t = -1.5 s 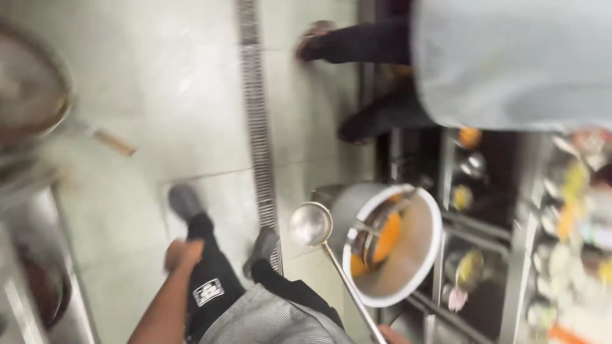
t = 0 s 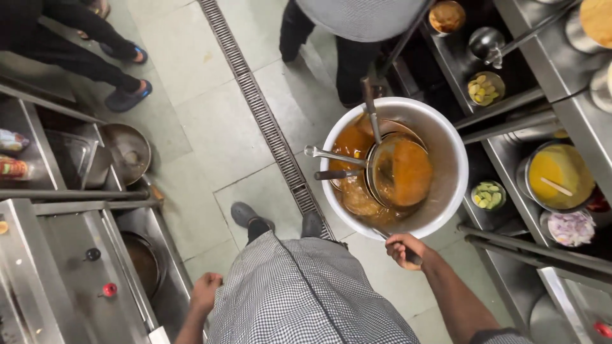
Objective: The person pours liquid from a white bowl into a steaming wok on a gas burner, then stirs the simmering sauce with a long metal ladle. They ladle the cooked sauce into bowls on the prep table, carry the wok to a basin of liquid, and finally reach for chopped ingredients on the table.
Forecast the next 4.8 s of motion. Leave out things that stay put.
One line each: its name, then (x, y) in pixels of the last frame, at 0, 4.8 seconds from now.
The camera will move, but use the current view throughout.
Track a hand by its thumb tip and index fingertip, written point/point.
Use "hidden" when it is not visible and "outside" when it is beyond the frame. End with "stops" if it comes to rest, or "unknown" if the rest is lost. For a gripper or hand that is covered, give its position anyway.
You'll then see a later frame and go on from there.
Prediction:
long metal ladle: (377, 231) outside
right hand: (386, 243)/(394, 246) outside

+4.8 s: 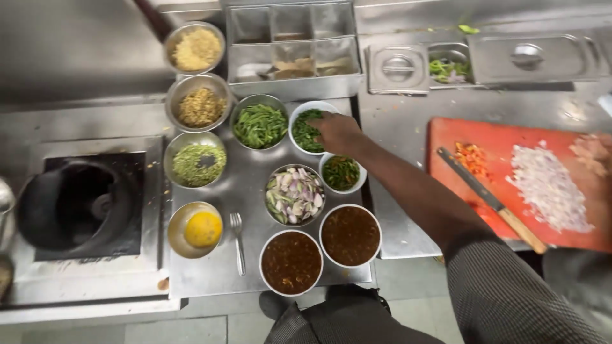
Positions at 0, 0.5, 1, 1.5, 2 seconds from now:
right hand: (318, 138)/(313, 126) (313, 122)/(310, 119) (362, 208)/(356, 202) (365, 193)/(359, 189) (337, 106)/(335, 105)

